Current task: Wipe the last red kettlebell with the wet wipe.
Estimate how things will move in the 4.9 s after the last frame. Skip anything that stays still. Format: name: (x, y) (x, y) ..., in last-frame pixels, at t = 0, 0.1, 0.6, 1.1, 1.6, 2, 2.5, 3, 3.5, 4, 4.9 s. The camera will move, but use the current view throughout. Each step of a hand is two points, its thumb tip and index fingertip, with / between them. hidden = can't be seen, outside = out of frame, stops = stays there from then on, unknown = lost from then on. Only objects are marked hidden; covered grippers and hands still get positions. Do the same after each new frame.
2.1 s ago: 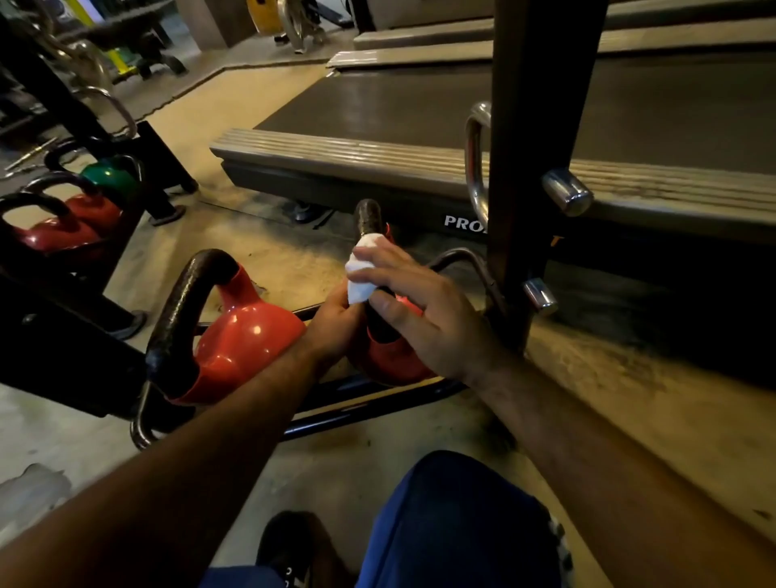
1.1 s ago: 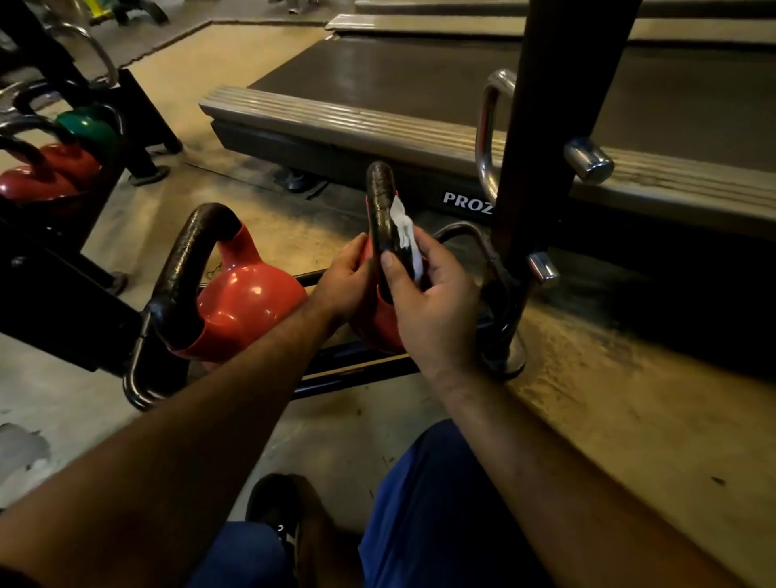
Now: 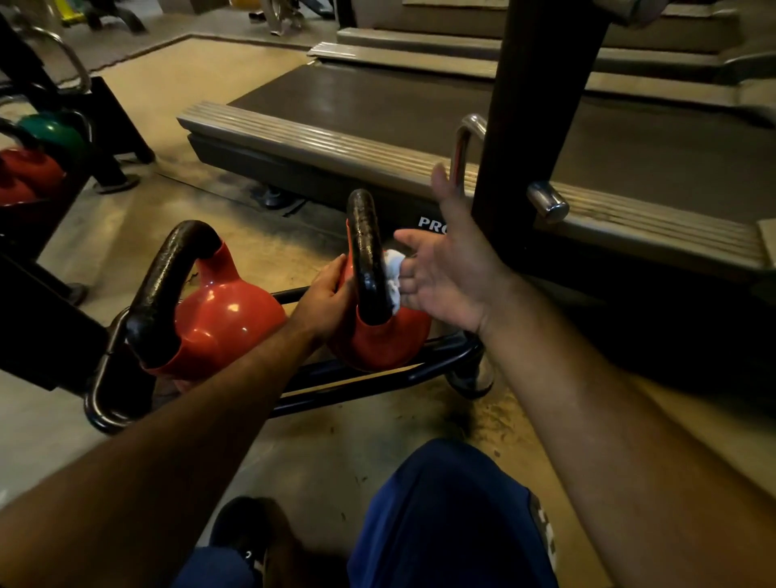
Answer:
white wet wipe: (393, 276) (390, 252) (381, 227) (380, 210) (395, 282) (346, 258) (342, 227) (390, 287) (380, 206) (342, 238) (529, 430)
left hand: (365, 269)/(366, 262) (364, 269)/(364, 259) (358, 269)/(360, 258) (362, 270)/(357, 255) (362, 272)/(358, 261) (360, 274)/(364, 264) (357, 272)/(355, 255) (360, 278)/(353, 258) (357, 270)/(352, 259) (355, 269)/(348, 257) (372, 357)/(370, 364)
right hand: (426, 176)/(390, 240) (448, 169)/(393, 225) (436, 144)/(375, 216) (432, 138)/(377, 196) (397, 218)/(356, 248) (420, 164)/(365, 233) (404, 134)/(380, 213) (411, 197)/(378, 237) (408, 92)/(388, 171) (367, 198)/(353, 225) (538, 421)/(557, 392)

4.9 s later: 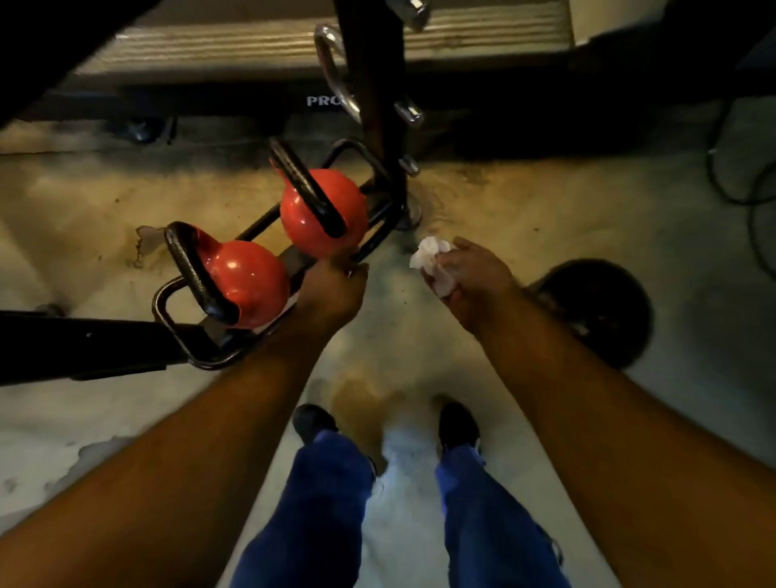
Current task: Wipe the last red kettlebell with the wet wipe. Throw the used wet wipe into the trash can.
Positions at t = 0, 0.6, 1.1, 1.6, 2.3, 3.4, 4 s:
white wet wipe: (432, 262) outside (642, 345) hidden hidden hidden hidden
left hand: (359, 266)/(357, 267) (755, 259)/(708, 230) (644, 313)/(623, 301) (638, 303)/(620, 292) unknown
right hand: (433, 258)/(438, 240) outside (654, 338)/(651, 330) (653, 319)/(637, 312) unknown

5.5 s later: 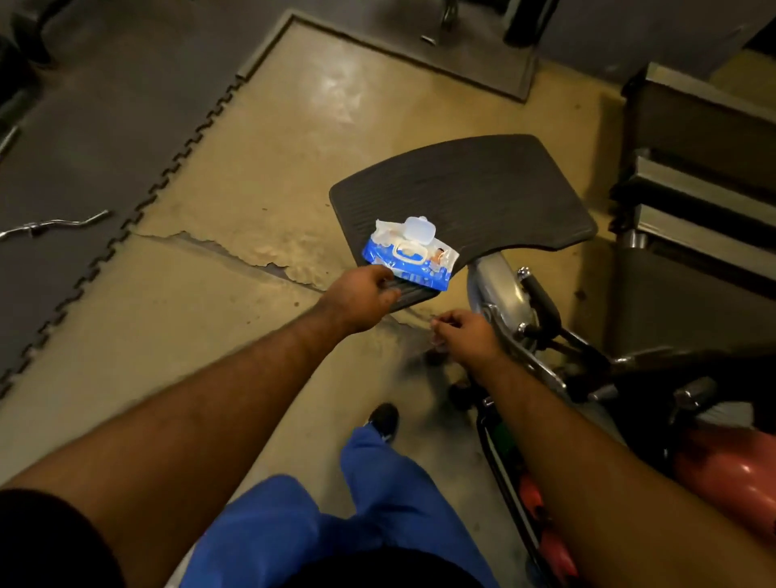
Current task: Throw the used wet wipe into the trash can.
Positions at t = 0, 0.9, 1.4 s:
left hand: (396, 291)/(388, 278) (405, 242)/(408, 239) (401, 250)/(406, 245)
right hand: (431, 327)/(431, 330) (435, 243)/(426, 256) (417, 260)/(431, 256)

